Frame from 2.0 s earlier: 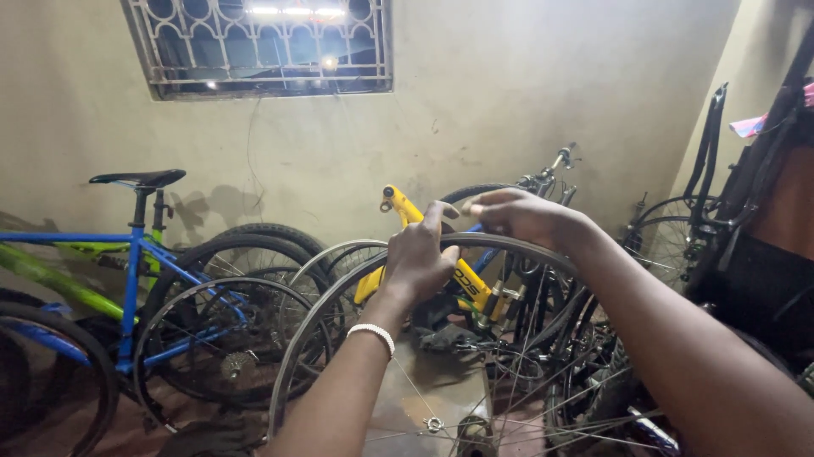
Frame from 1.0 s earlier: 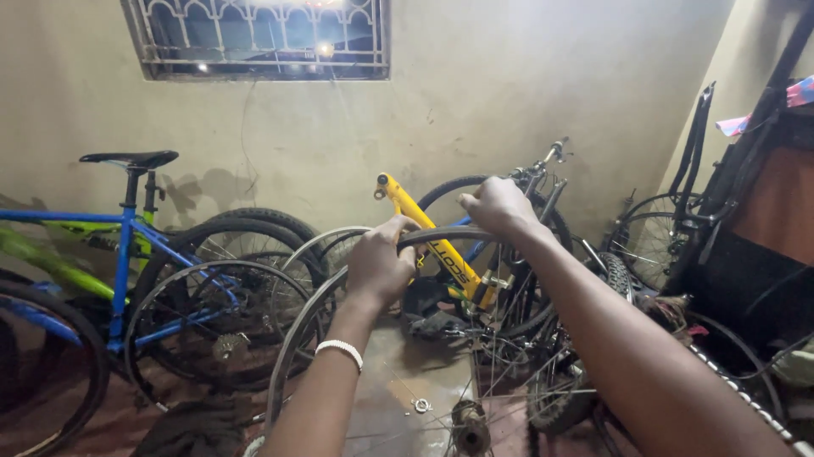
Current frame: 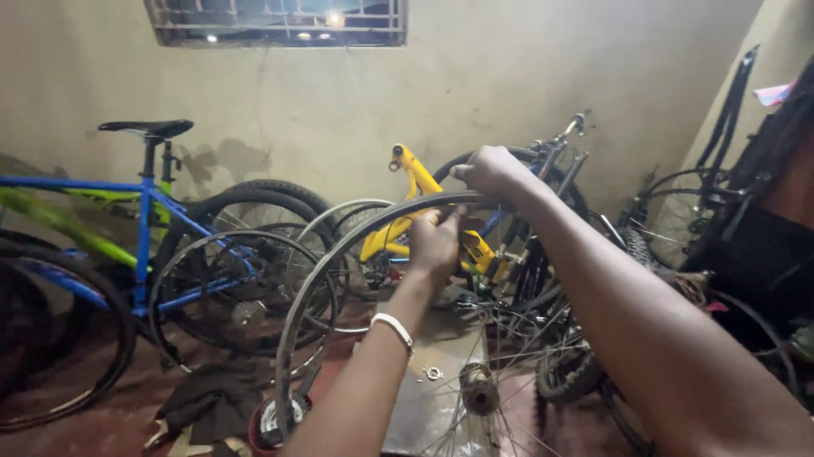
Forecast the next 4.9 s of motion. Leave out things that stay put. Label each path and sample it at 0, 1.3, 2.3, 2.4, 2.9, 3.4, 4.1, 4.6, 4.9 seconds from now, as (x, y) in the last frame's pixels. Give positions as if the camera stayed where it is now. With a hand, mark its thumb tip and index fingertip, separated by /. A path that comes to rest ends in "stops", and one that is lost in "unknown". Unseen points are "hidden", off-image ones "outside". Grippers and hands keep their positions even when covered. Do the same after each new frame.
left hand: (464, 203)/(468, 219) (454, 207)/(461, 213) (451, 205)/(456, 208) (448, 213)/(452, 210) (459, 213)/(454, 209) (465, 202)/(461, 204) (461, 201)/(458, 207) (464, 207)/(457, 212) (459, 211)/(454, 213)

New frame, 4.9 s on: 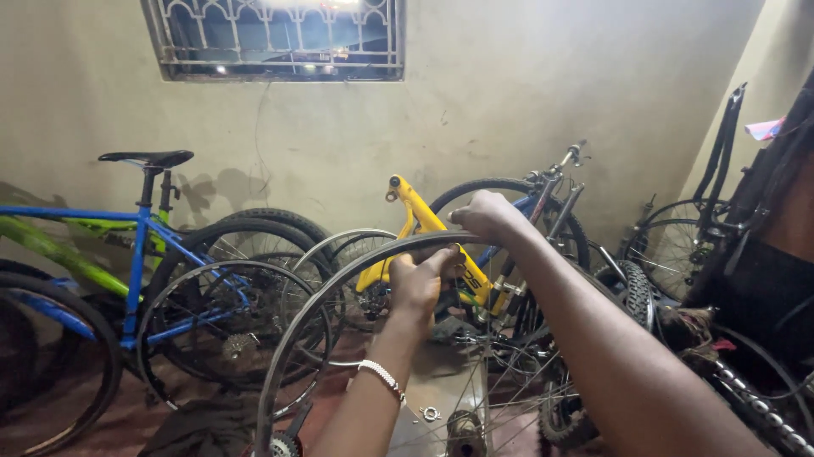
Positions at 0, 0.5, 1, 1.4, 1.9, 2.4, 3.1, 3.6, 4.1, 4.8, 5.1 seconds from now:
bicycle wheel with bare metal rim and spokes: (466, 433) (467, 435) (471, 443) (479, 440) (474, 435) (474, 439) (476, 432) (476, 430) (472, 430) (489, 428) (482, 432)
left hand: (453, 250)/(448, 252) (451, 250)/(454, 255) (453, 251)/(451, 251) (425, 265)/(435, 261) (432, 244)/(422, 225) (442, 252)/(447, 238) (440, 247)/(425, 215) (442, 250)/(428, 221) (445, 250)/(433, 234) (419, 262)/(409, 246) (415, 255)/(402, 242)
right hand: (458, 223)/(466, 232) (455, 221)/(466, 230) (454, 221)/(467, 229) (458, 220)/(466, 230) (455, 220)/(465, 229) (458, 221)/(462, 235) (453, 228)/(440, 224) (459, 228)/(446, 226) (469, 190)/(471, 198) (466, 188)/(475, 210) (446, 206)/(469, 233)

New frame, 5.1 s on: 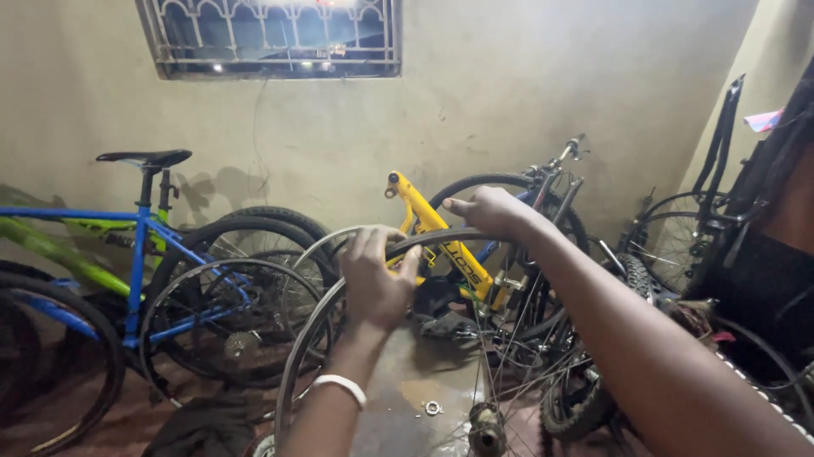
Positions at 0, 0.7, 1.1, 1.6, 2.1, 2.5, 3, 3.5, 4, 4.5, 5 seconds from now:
left hand: (416, 254)/(404, 240) (455, 240)/(461, 249) (454, 242)/(457, 249) (452, 241)/(447, 242) (460, 239)/(462, 254) (453, 238)/(457, 242) (463, 233)/(465, 248) (452, 237)/(459, 248) (458, 230)/(452, 234) (452, 234)/(459, 242) (456, 238)/(448, 236)
right hand: (446, 204)/(470, 230) (436, 216)/(450, 235) (436, 215)/(450, 236) (438, 213)/(449, 232) (440, 213)/(455, 229) (441, 216)/(453, 227) (440, 213)/(450, 224) (439, 210)/(451, 222) (440, 210)/(452, 220) (446, 212)/(453, 225) (446, 214)/(454, 224)

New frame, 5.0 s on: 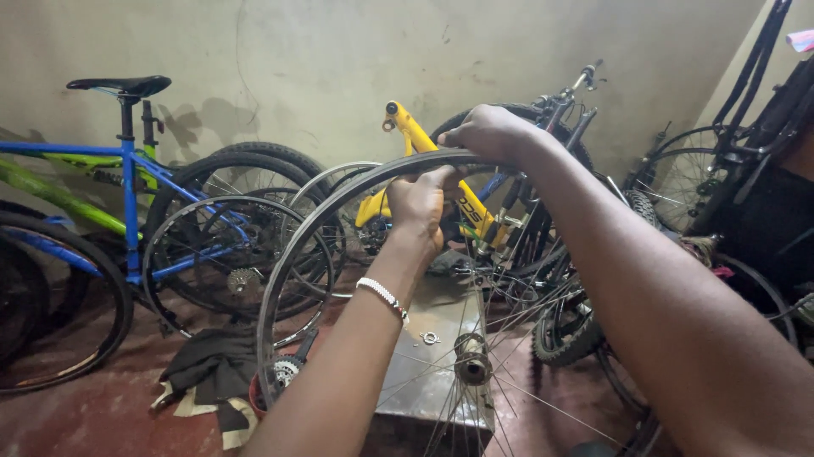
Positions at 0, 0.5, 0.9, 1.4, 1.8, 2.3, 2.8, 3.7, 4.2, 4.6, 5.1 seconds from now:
left hand: (456, 172)/(447, 170) (455, 162)/(460, 173) (452, 170)/(457, 168) (454, 176)/(452, 174) (449, 183)/(451, 181) (428, 189)/(428, 190) (445, 165)/(441, 152) (440, 180)/(444, 158) (435, 189)/(443, 160) (441, 182)/(448, 159) (440, 177)/(428, 151)

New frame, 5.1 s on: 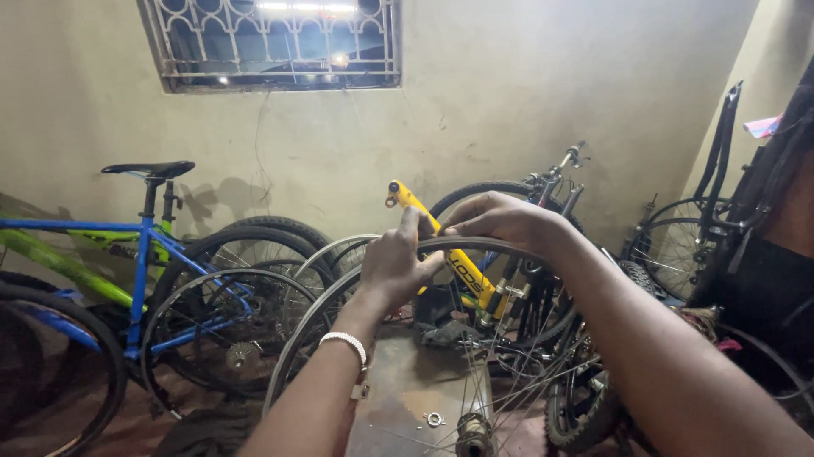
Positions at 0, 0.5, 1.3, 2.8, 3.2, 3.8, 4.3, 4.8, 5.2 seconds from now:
left hand: (438, 258)/(427, 235) (438, 260)/(425, 237) (439, 260)/(433, 247) (485, 403)/(475, 393) (480, 418)/(468, 416) (403, 422)/(437, 385) (388, 448)/(412, 418) (444, 369)/(449, 371) (466, 387)/(466, 377)
right hand: (450, 235)/(446, 233) (460, 238)/(442, 236) (511, 185)/(504, 198) (471, 228)/(491, 245) stops

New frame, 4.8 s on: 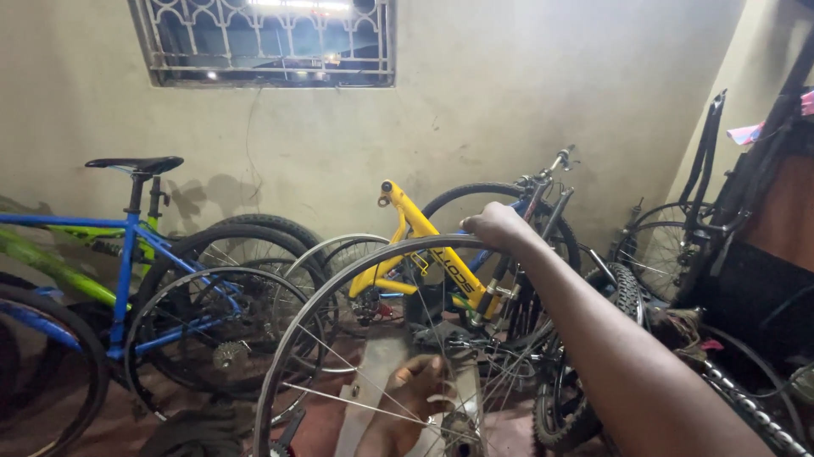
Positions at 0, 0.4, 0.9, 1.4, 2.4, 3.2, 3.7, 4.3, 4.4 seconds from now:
bicycle wheel with bare metal rim and spokes: (459, 437) (459, 436) (460, 439) (462, 442) (462, 433) (456, 428) (455, 425) stops
left hand: (436, 363)/(441, 364) (457, 381)/(458, 370) (448, 372)/(458, 377) (481, 384)/(474, 381) (409, 364)/(445, 363) (337, 418)/(335, 416) (432, 286)/(419, 289) (458, 262)/(459, 272) (452, 252)/(459, 267)

